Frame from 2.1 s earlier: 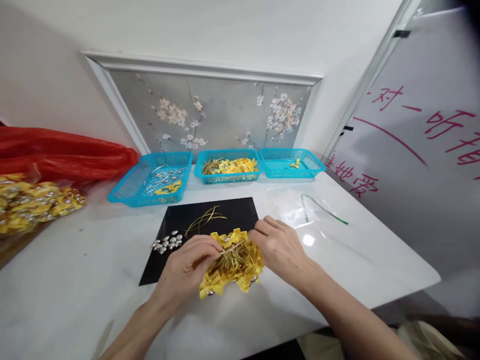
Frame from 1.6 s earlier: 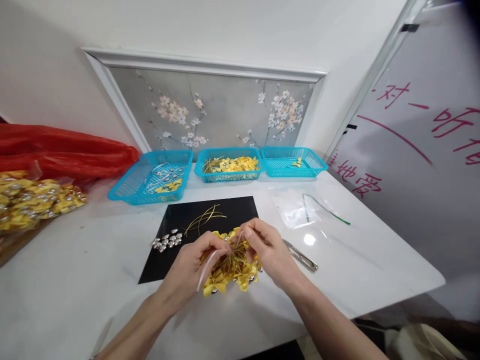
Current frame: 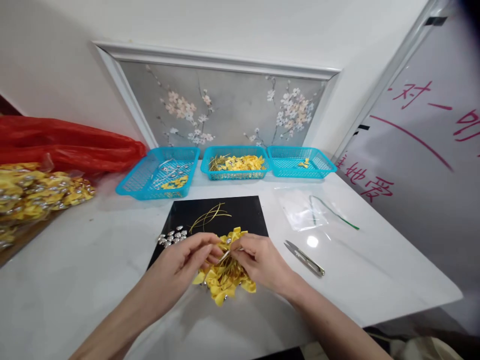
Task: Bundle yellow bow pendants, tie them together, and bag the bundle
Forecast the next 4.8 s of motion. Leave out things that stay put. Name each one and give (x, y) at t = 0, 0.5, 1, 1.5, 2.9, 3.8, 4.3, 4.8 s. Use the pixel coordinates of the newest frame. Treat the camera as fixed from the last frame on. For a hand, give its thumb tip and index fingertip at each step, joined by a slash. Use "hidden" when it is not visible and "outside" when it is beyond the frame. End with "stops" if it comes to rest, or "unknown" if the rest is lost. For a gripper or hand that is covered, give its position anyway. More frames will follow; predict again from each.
bundle of yellow bow pendants: (227, 268) (231, 271) (236, 269) stops
thin white ribbon tie: (226, 254) (232, 251) (239, 251) (233, 251) (232, 245) (230, 245) (231, 258) (233, 257)
left hand: (213, 253)/(225, 247) (233, 259)/(238, 264) (235, 254)/(237, 254) (239, 256)/(235, 265) (236, 249)/(236, 252) (227, 259)/(229, 264) (228, 261)/(232, 259) (229, 259)/(233, 253)
right hand: (237, 251)/(229, 258) (234, 250)/(229, 253) (245, 231)/(236, 238) (227, 227)/(211, 228) (239, 253)/(240, 256) (246, 252)/(240, 263) (244, 256)/(242, 262) (249, 252)/(242, 260)

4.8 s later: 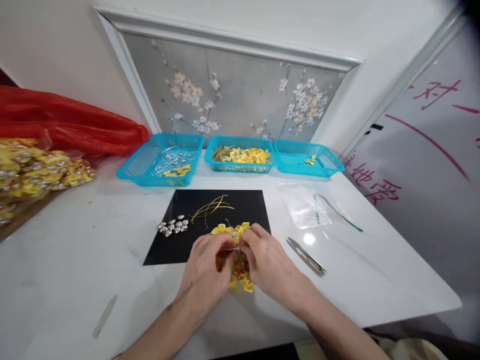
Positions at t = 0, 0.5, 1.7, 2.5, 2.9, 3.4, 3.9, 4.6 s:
left hand: (230, 251)/(234, 246) (233, 249)/(242, 249) (232, 245)/(238, 243) (227, 247)/(235, 252) (224, 248)/(232, 255) (225, 255)/(236, 246) (225, 252)/(234, 248) (227, 241)/(237, 245)

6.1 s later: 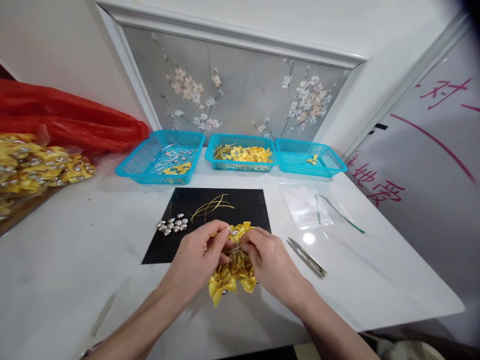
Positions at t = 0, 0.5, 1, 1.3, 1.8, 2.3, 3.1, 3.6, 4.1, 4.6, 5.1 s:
thin white ribbon tie: (235, 246) (233, 240) (235, 236) (233, 235) (231, 235) (243, 253) (237, 243) (242, 240) stops
left hand: (231, 230)/(231, 238) (233, 229)/(235, 242) (234, 230)/(233, 245) (233, 230)/(236, 238) (231, 251)/(238, 249) (232, 249)/(241, 257) (231, 246)/(236, 246) (236, 247)/(240, 247) (238, 248)/(242, 246) (241, 249)/(242, 248) (240, 249)/(240, 249)
right hand: (251, 244)/(243, 251) (249, 242)/(243, 251) (247, 248)/(234, 250) (247, 247)/(239, 255) (248, 245)/(237, 251) (248, 246)/(237, 249) (246, 244)/(241, 247) (245, 239)/(246, 245) (245, 241)/(245, 248) (247, 240)/(247, 247) (253, 231)/(246, 238)

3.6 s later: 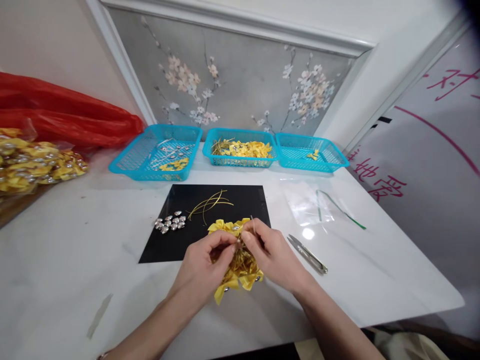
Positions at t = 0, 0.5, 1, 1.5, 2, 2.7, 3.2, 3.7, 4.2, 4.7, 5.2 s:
thin white ribbon tie: (241, 239) (240, 240) (241, 241) (242, 242) (244, 248) (235, 249) (240, 256) (237, 250) (238, 257) (237, 253) (236, 248)
left hand: (235, 245)/(240, 246) (237, 247)/(241, 244) (240, 248)/(241, 247) (240, 248)/(239, 248) (238, 251)/(245, 254) (233, 249)/(242, 251) (231, 251)/(242, 251) (228, 249)/(240, 250) (229, 249)/(241, 252) (228, 244)/(234, 238) (227, 247)/(242, 252)
right hand: (245, 238)/(245, 243) (244, 239)/(245, 247) (246, 238)/(247, 246) (253, 229)/(245, 236) (252, 222)/(242, 230) (258, 237)/(252, 233) (241, 249)/(242, 249) (242, 246)/(243, 250) (247, 243)/(242, 248) (244, 243)/(239, 248) (242, 247)/(239, 253)

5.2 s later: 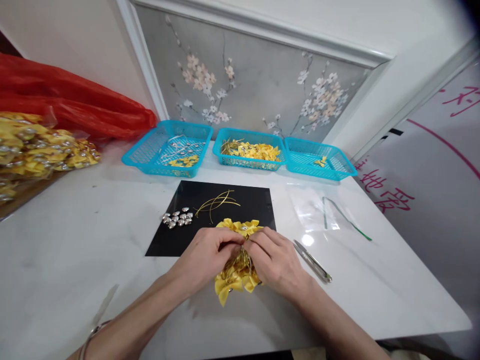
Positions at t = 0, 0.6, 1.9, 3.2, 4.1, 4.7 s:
bundle of yellow bow pendants: (239, 263) (241, 261) (239, 260) (234, 274) (242, 274) (243, 273)
thin white ribbon tie: (244, 247) (242, 246) (243, 253) (245, 265) (248, 266) (245, 263)
left hand: (235, 246)/(250, 252) (229, 244)/(238, 252) (224, 250)/(220, 229) (199, 279)/(209, 262) (236, 270)/(242, 266) (231, 263)/(240, 268)
right hand: (250, 247)/(246, 252) (257, 247)/(251, 250) (268, 252)/(261, 233) (253, 268)/(250, 231) (264, 264)/(251, 264) (261, 255)/(258, 265)

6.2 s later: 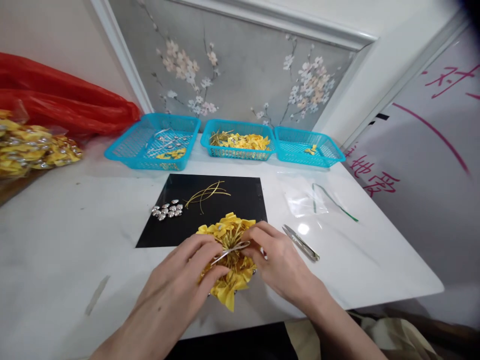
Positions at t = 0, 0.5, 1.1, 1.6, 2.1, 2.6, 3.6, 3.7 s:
bundle of yellow bow pendants: (229, 258) (229, 258) (224, 259) (223, 258) (223, 258) (222, 257) (216, 258) (214, 259)
thin white ribbon tie: (229, 250) (231, 247) (224, 247) (224, 246) (223, 246) (222, 245) (211, 238) (212, 238)
left hand: (224, 258)/(227, 254) (216, 246)/(220, 252) (212, 241)/(216, 249) (213, 238)/(220, 244) (211, 239)/(216, 247) (210, 234)/(216, 244) (188, 217)/(192, 230) (190, 217)/(196, 229)
right hand: (251, 246)/(241, 245) (250, 242)/(241, 247) (239, 245)/(229, 246) (241, 243)/(233, 247) (238, 243)/(231, 248) (241, 240)/(231, 246) (236, 244)/(226, 244) (236, 243)/(227, 243)

